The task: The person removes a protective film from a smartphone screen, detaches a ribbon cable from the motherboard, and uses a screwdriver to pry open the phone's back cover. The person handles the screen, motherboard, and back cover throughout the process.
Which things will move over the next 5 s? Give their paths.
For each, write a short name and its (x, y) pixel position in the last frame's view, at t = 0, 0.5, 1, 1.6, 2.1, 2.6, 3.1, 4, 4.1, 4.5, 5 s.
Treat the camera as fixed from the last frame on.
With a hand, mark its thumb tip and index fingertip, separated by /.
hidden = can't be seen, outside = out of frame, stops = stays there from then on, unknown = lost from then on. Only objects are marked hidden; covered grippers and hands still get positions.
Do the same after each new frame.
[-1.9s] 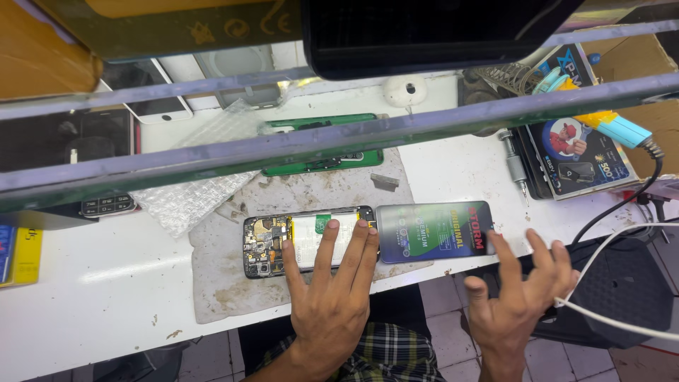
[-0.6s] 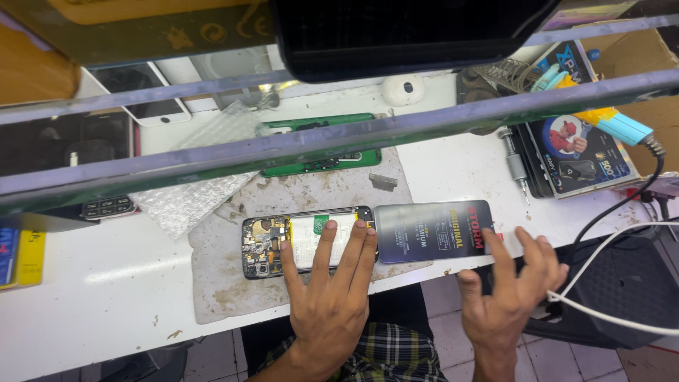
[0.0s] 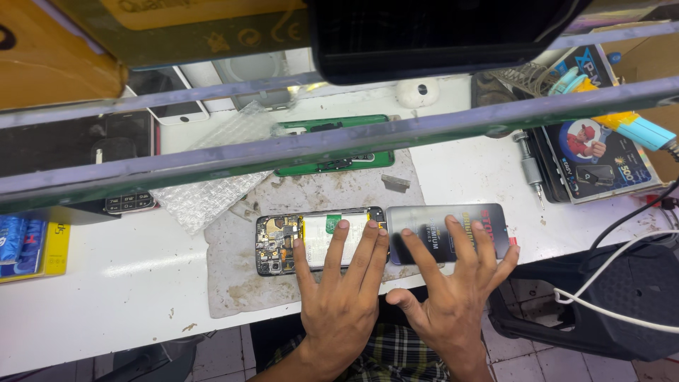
left hand: (386, 275)/(381, 236) (387, 272)/(383, 237) (374, 268)/(381, 233) (372, 265)/(380, 235) (378, 270)/(379, 232) (367, 263)/(378, 231) stops
right hand: (389, 294)/(407, 238) (391, 292)/(403, 240) (402, 295)/(416, 243) (420, 283)/(438, 238) (395, 304)/(407, 246) (428, 283)/(448, 236) (450, 271)/(471, 230) (447, 255)/(462, 223) (486, 247)/(503, 224) (420, 263)/(434, 232) (407, 269)/(420, 233)

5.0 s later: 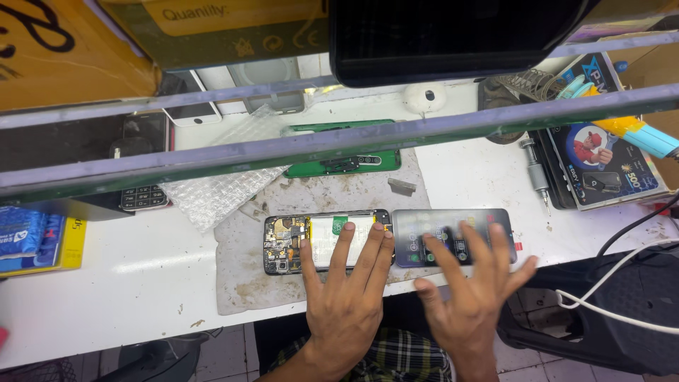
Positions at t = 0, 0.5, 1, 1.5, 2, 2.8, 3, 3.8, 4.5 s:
right hand: (417, 281)/(430, 245) (398, 277)/(412, 237) (402, 275)/(413, 231) (398, 290)/(411, 238) (413, 304)/(428, 253) (471, 283)/(487, 247) (479, 287)/(498, 251) (396, 306)/(408, 260) (396, 289)/(410, 242)

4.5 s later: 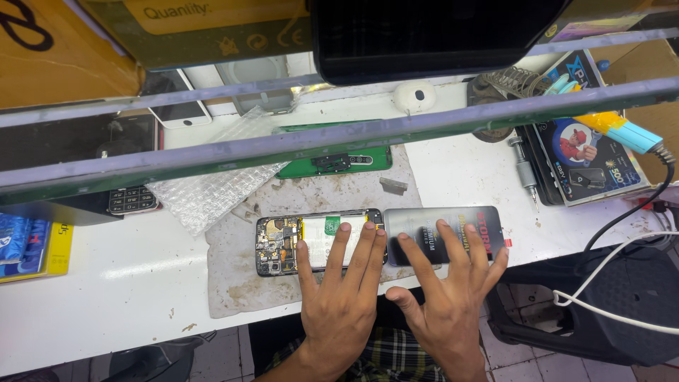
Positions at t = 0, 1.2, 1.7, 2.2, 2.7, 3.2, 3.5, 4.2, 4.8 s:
white phone battery with yellow edges: (333, 240) (333, 240) (333, 240) (333, 240) (337, 228) (330, 226) (382, 175) (451, 146) (451, 146)
left hand: (377, 277)/(380, 236) (275, 287)/(280, 240) (285, 273)/(283, 237) (292, 271)/(287, 238) (290, 270)/(286, 237) (288, 271)/(286, 237) (282, 275)/(284, 237) stops
right hand: (390, 292)/(402, 245) (329, 315)/(335, 286) (302, 228)/(304, 220) (299, 218)/(303, 215) (305, 225)/(310, 199) (316, 249)/(311, 214) (384, 168)/(398, 170) (309, 250)/(313, 239) (297, 247)/(301, 240)

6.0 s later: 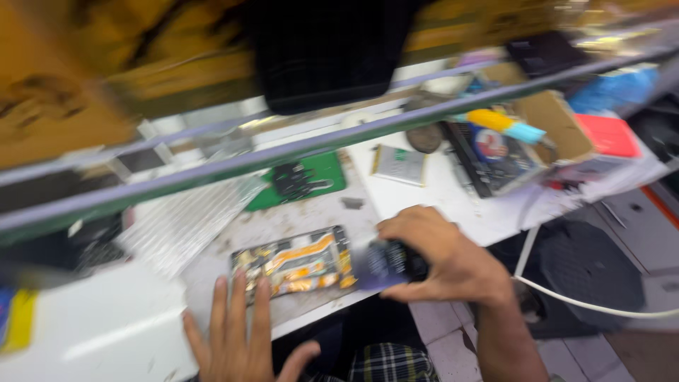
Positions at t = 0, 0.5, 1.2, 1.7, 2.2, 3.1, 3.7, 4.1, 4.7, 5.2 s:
smartphone screen with ribbon cable: (401, 261) (342, 252) (274, 241) (302, 234) (307, 230) (254, 242) (247, 207) (242, 183) (278, 227) (275, 237)
blue protective film: hidden hidden (295, 292) (312, 278) (310, 277) (290, 286) hidden hidden (313, 299) hidden
right hand: (389, 297)/(382, 242) (362, 308)/(342, 273) (346, 261)/(351, 222) (325, 262)/(331, 241) (323, 255)/(322, 243) (322, 271)/(314, 265) (313, 258)/(314, 259) (314, 258)/(312, 254) (358, 300)/(347, 298) (413, 358)/(418, 346)

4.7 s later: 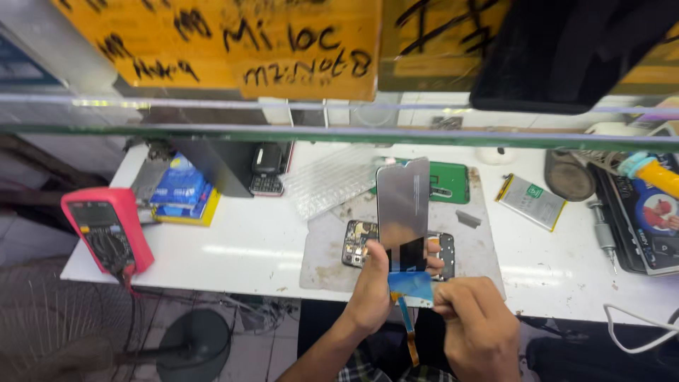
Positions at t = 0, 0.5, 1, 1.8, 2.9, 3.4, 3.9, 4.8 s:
smartphone screen with ribbon cable: (403, 215) (402, 221) (410, 230) (416, 227) (422, 220) stops
left hand: (369, 244)/(427, 246) (387, 247)/(433, 243) (396, 263)/(409, 278) (397, 259)/(420, 253) (400, 259)/(424, 265) stops
right hand: (451, 308)/(444, 300) outside (431, 304)/(439, 292) (425, 301)/(428, 293) (426, 297)/(435, 291) (425, 297)/(436, 288) (428, 297)/(440, 292) (429, 295)/(439, 285)

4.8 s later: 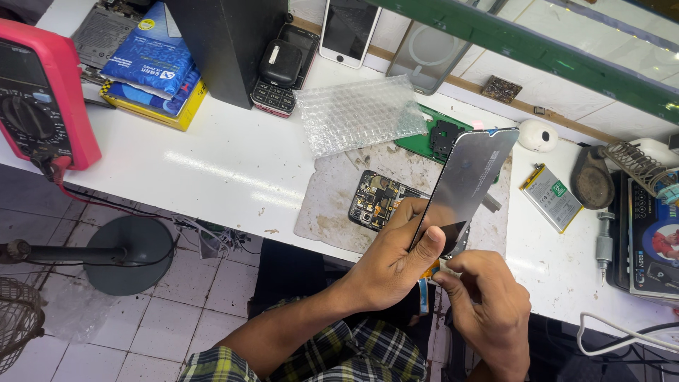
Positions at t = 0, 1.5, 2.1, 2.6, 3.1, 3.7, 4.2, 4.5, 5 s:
smartphone screen with ribbon cable: (463, 193) (467, 201) (517, 209) (498, 180) (508, 187) stops
left hand: (436, 235)/(448, 241) (441, 242)/(458, 242) (460, 247)/(452, 253) (454, 240)/(441, 258) (455, 242)/(446, 253) (451, 239)/(445, 252) (452, 241)/(446, 251) (452, 239)/(444, 254) (451, 239)/(447, 248)
right hand: (437, 273)/(454, 266) (463, 264)/(474, 238) (478, 244)/(504, 239) (448, 247)/(455, 244) (450, 247)/(457, 242) (450, 239)/(456, 239) stops

